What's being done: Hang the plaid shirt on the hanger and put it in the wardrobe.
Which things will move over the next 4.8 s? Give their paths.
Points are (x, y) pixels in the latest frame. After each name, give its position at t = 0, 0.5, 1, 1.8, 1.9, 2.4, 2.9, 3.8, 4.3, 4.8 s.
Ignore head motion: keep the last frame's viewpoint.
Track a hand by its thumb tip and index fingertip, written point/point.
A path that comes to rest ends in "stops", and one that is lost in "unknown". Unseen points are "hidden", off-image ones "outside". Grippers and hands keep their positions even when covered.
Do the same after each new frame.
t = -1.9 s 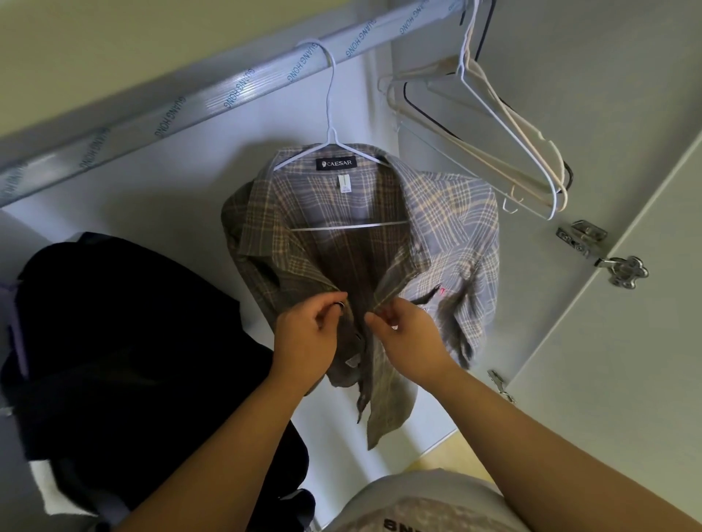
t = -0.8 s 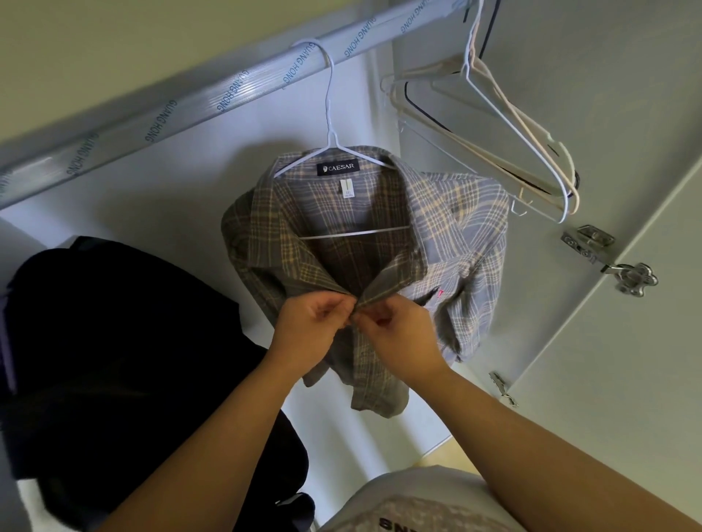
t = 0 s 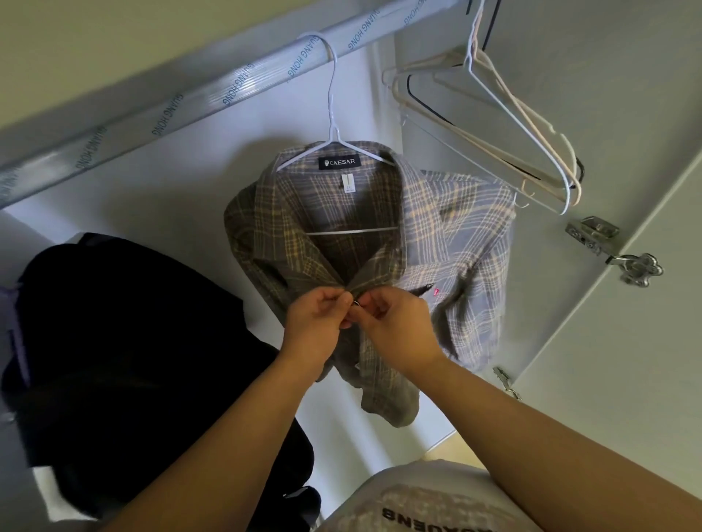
gray plaid shirt on a white wire hanger: (364, 271) (362, 273) (364, 275) (369, 278) (368, 278) (342, 278) (352, 294) (367, 317) (369, 311) (361, 309)
left hand: (346, 295)/(347, 296) (343, 299)/(334, 293) (359, 320)/(364, 312) (341, 332)/(346, 328) (336, 328)/(335, 326) (330, 338)/(325, 349) (332, 367)/(352, 352) (375, 374)/(379, 357) (382, 374)/(384, 364) (380, 372)/(383, 364)
right hand: (350, 306)/(358, 309) (362, 300)/(361, 312) (368, 305)/(360, 315) (387, 324)/(383, 319) (394, 338)/(389, 327) (380, 369)/(384, 357) (339, 340)/(380, 329) (418, 379)/(407, 372) (399, 369)/(398, 372) (392, 371)/(392, 385)

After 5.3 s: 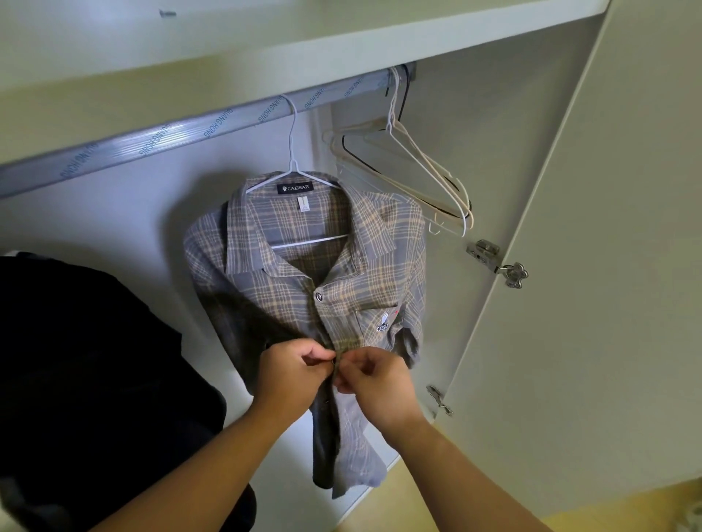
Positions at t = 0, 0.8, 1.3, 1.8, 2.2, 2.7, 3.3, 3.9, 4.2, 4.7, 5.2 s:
left hand: (330, 364)/(336, 355) (335, 355)/(341, 356) (332, 358)/(336, 357) (328, 366)/(336, 363) (332, 370)/(337, 367) (331, 390)/(335, 391) (319, 371)/(322, 373) (293, 374)/(295, 363) (272, 363)/(274, 356) (315, 395)/(307, 381) (338, 386)/(346, 378)
right hand: (348, 365)/(340, 371) (339, 371)/(343, 375) (334, 366)/(339, 373) (332, 370)/(334, 379) (340, 369)/(340, 373) (338, 362)/(341, 376) (362, 390)/(359, 378) (396, 398)/(381, 377) (393, 376)/(393, 386) (372, 399)/(368, 409) (358, 402)/(347, 397)

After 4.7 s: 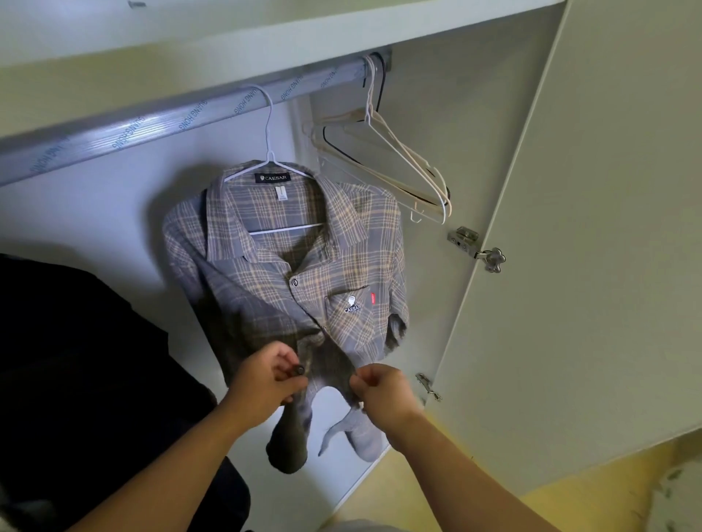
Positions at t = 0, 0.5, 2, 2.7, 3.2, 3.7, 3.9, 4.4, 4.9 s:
left hand: (302, 383)/(294, 370) (325, 373)/(332, 365) (327, 381)/(331, 374) (326, 370)/(332, 375) (323, 382)/(323, 376) (326, 382)/(331, 378) (326, 385)/(330, 382) (322, 389)/(327, 383) (319, 381)/(328, 376)
right hand: (358, 385)/(354, 394) (345, 387)/(334, 383) (345, 376)/(340, 371) (327, 387)/(334, 376) (325, 395)/(332, 382) (333, 392)/(333, 382) (333, 394)/(333, 384) (327, 392)/(332, 384) (322, 387)/(336, 387)

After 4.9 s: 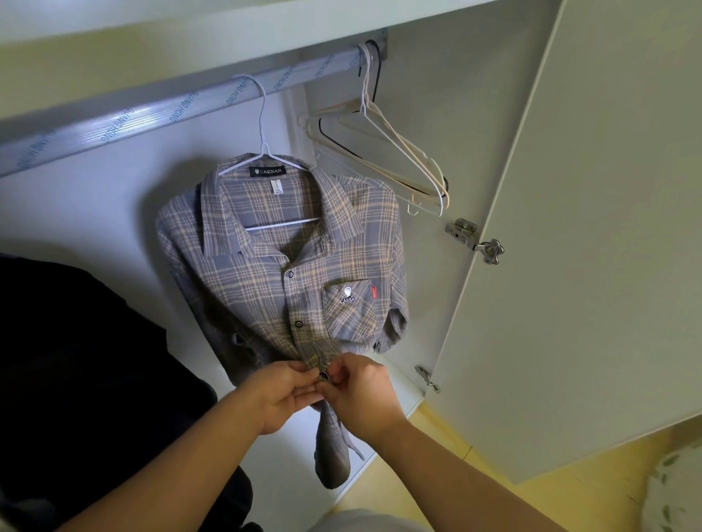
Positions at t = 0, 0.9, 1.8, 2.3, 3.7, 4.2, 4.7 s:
left hand: (318, 376)/(327, 370) (332, 397)/(327, 380) (317, 358)/(313, 352) (319, 365)/(324, 352) (316, 361)/(319, 357) (314, 376)/(317, 377) (316, 400)/(321, 404)
right hand: (321, 381)/(335, 382) (345, 368)/(339, 374) (358, 386)/(349, 380) (366, 368)/(365, 379) (353, 403)/(349, 400) (356, 393)/(355, 389) (347, 407)/(346, 394)

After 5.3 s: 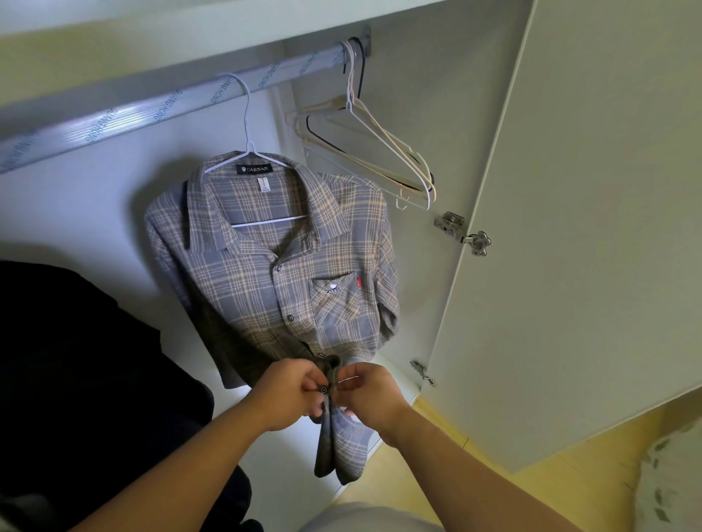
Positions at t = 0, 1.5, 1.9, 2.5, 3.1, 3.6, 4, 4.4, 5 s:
gray plaid shirt on a white wire hanger: (281, 294) (282, 292) (282, 291) (282, 291) (283, 290) (283, 287) (284, 294) (282, 271) (276, 256)
left hand: (319, 396)/(325, 384) (340, 362)/(331, 383) (328, 372)/(330, 371) (326, 372)/(323, 369) (327, 382)/(330, 366) (324, 364)/(327, 351) (316, 361)/(315, 348) (278, 301)/(280, 293) (253, 246)/(255, 235)
right hand: (338, 401)/(334, 384) (332, 389)/(333, 374) (335, 381)/(336, 366) (337, 379)/(339, 374) (335, 384)/(341, 374) (328, 401)/(328, 379) (355, 386)/(351, 378) (353, 311)/(344, 305) (360, 232)/(352, 220)

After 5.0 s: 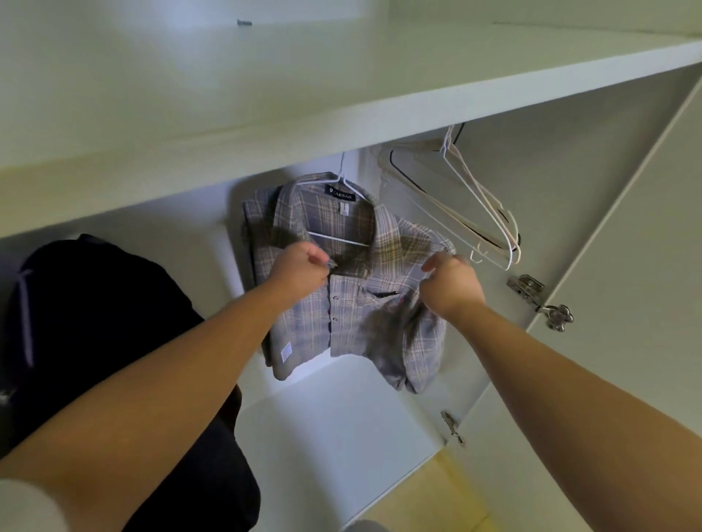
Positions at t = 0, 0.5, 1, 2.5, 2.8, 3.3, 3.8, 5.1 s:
gray plaid shirt on a white wire hanger: (342, 289) (354, 299) (355, 307) (378, 315) (376, 321) (372, 316) (358, 312) (359, 313)
left hand: (322, 273)/(327, 264) (374, 242)/(370, 221) (395, 231)/(368, 223) (397, 212)/(386, 220) (395, 219)/(376, 233) (384, 224)/(371, 230) (368, 226)/(372, 209) (394, 247)/(394, 240)
right hand: (433, 282)/(425, 266) (452, 273)/(455, 237) (454, 282)/(450, 261) (468, 287)/(472, 277) (499, 267)/(497, 265) (440, 278)/(442, 273) (423, 297)/(435, 293) (424, 295)/(442, 284)

